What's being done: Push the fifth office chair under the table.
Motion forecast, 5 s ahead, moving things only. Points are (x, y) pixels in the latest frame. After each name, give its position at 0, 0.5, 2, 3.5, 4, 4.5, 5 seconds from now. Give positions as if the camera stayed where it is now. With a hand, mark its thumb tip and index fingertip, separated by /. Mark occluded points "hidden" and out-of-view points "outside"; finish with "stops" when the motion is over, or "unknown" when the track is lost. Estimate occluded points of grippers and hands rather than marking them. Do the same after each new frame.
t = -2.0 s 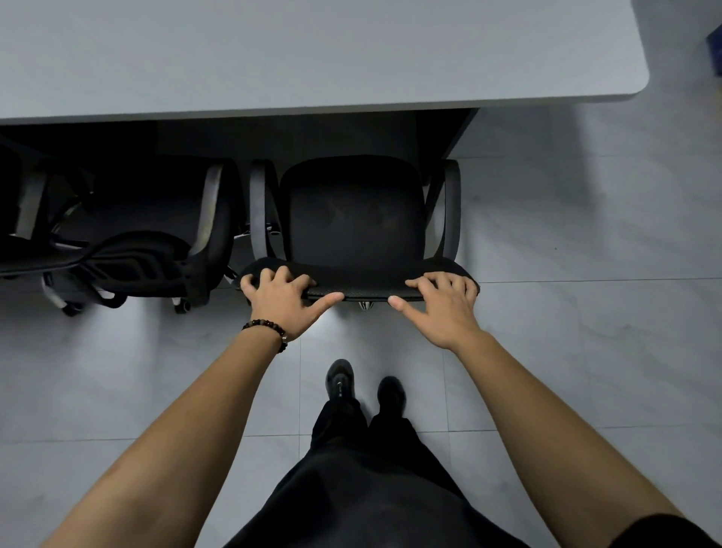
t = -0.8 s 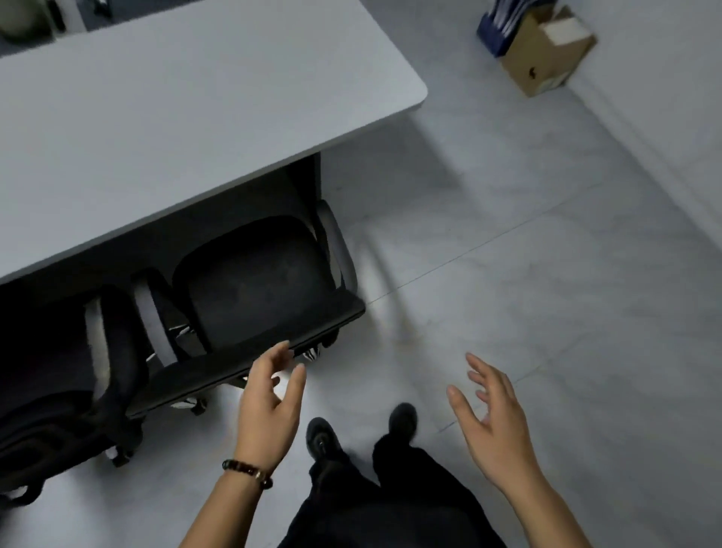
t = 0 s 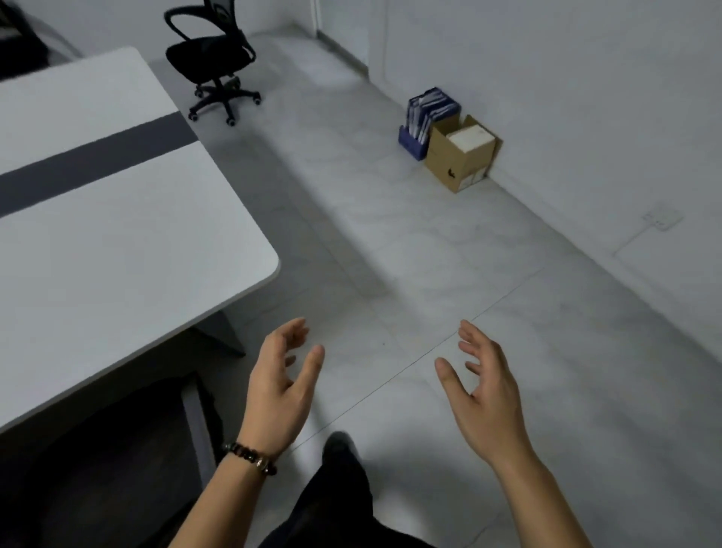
black mesh office chair: (212, 54) (212, 54) (212, 54) (212, 54) (214, 55) (185, 64) (140, 79)
left hand: (321, 347)/(308, 321) (326, 134)/(319, 125) outside outside outside outside outside
right hand: (441, 364)/(461, 324) (410, 129)/(416, 118) outside outside outside outside outside

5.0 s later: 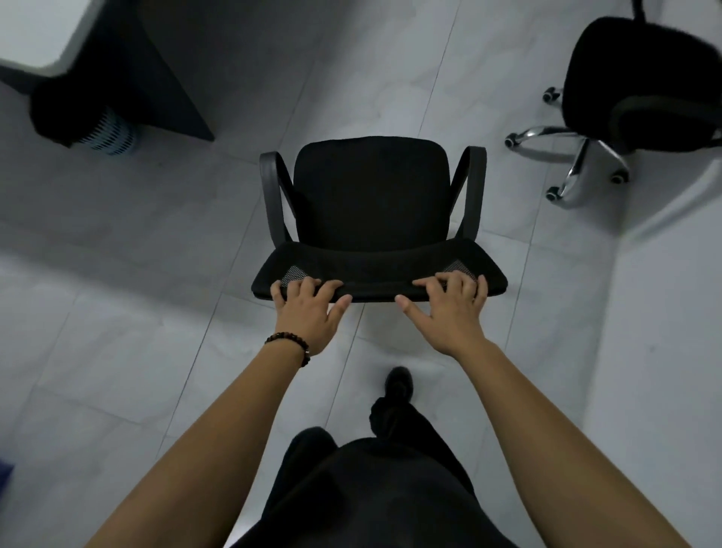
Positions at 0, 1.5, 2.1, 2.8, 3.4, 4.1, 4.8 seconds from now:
black mesh office chair: (375, 217) (306, 77) (271, 49) (264, 43) (275, 32) (275, 36) (291, 38)
left hand: (343, 295)/(337, 282) outside/(351, 11) outside outside outside outside outside
right hand: (403, 295)/(419, 283) outside outside outside outside outside outside

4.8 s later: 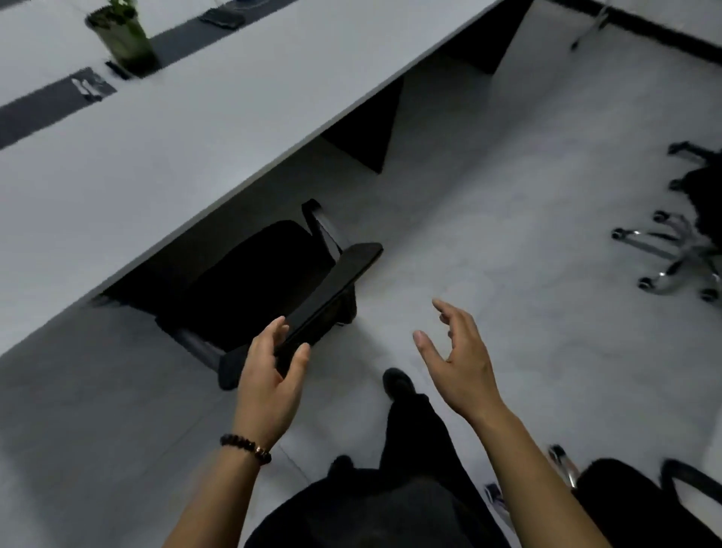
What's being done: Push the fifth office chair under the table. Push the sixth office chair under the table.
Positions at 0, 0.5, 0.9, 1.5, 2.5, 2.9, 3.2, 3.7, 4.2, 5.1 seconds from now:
black mesh office chair with chrome base: (637, 506) (637, 506) (637, 506) (637, 506) outside (591, 520) (553, 496) (520, 437) (484, 339) (434, 224)
left hand: (306, 347)/(285, 315) outside/(628, 547) outside outside outside outside outside outside (608, 387)/(579, 395) (522, 170)/(488, 193)
right hand: (420, 333)/(433, 301) outside outside outside outside outside outside outside (694, 373)/(673, 356) (549, 154)/(542, 160)

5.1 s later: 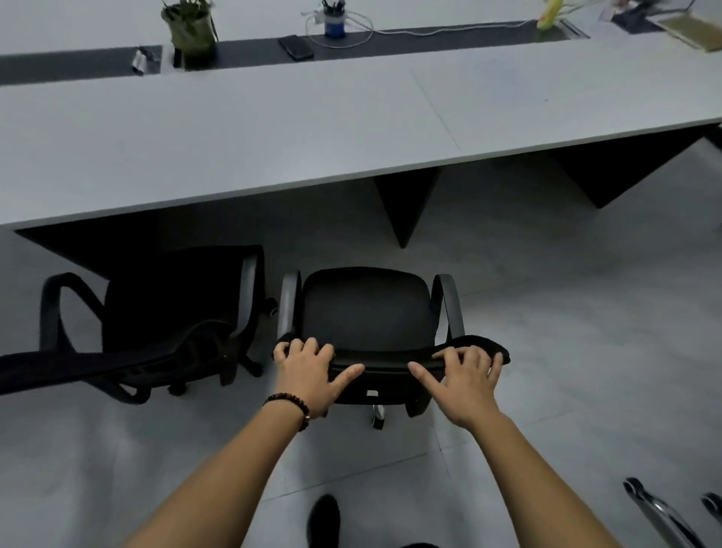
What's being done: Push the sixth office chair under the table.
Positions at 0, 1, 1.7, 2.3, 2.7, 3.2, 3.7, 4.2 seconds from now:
black mesh office chair: (164, 322) (164, 322) (164, 322) (164, 322) (164, 322) (149, 318) (157, 305) (181, 288)
black mesh office chair with chrome base: (370, 333) (389, 243) (373, 241) (364, 247) (353, 248) (350, 255) stops
left hand: (359, 363)/(331, 359) (390, 231)/(361, 239) (374, 227)/(344, 245) (367, 234)/(342, 245) (258, 280)/(236, 250) (182, 358)/(178, 325) (205, 336)/(198, 314) (331, 257)/(321, 249)
right hand: (418, 362)/(437, 357) (434, 226)/(442, 224) (418, 221)/(425, 221) (412, 226)/(421, 223) (331, 244)/(346, 231) (356, 255)/(350, 240) (358, 251)/(355, 239) (392, 232)/(406, 236)

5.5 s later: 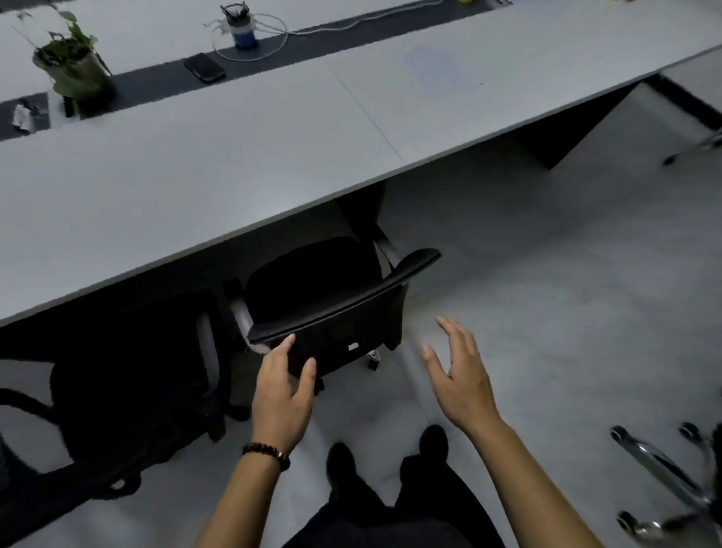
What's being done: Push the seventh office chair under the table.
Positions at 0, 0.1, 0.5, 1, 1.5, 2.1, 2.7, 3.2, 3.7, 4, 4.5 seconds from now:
black mesh office chair with chrome base: (683, 480) (683, 480) (683, 480) (683, 480) (683, 480) outside outside outside outside outside (636, 191)
left hand: (312, 360)/(294, 333) (355, 391)/(339, 358) (626, 446)/(623, 405) outside outside outside outside outside outside outside/(709, 289) (665, 240)/(626, 242)
right hand: (425, 345)/(437, 317) (461, 401)/(479, 373) outside outside outside outside outside outside outside outside (687, 221)/(669, 220)

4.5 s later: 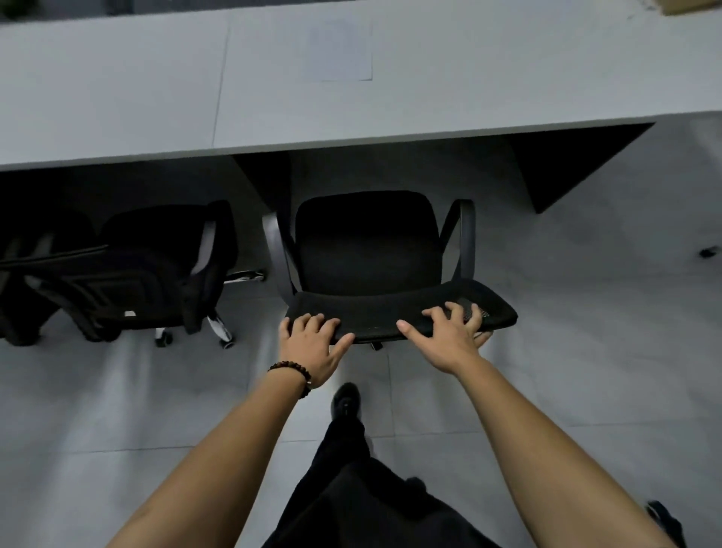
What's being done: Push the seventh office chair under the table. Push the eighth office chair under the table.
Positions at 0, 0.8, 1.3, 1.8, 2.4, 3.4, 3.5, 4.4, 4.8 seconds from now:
black mesh office chair with chrome base: (375, 262) (351, 249) (357, 250) (357, 253) (345, 268) stops
black mesh office chair: (666, 522) (666, 522) (666, 522) (666, 522) (666, 522) (666, 522) (666, 522) outside outside
left hand: (349, 334)/(337, 318) (305, 296)/(299, 289) (311, 292)/(299, 289) (305, 297)/(297, 291) (364, 342)/(366, 326) outside outside outside outside
right hand: (401, 323)/(424, 315) (365, 291)/(388, 289) (387, 290)/(410, 272) (389, 294)/(407, 283) (462, 398)/(489, 380) unknown

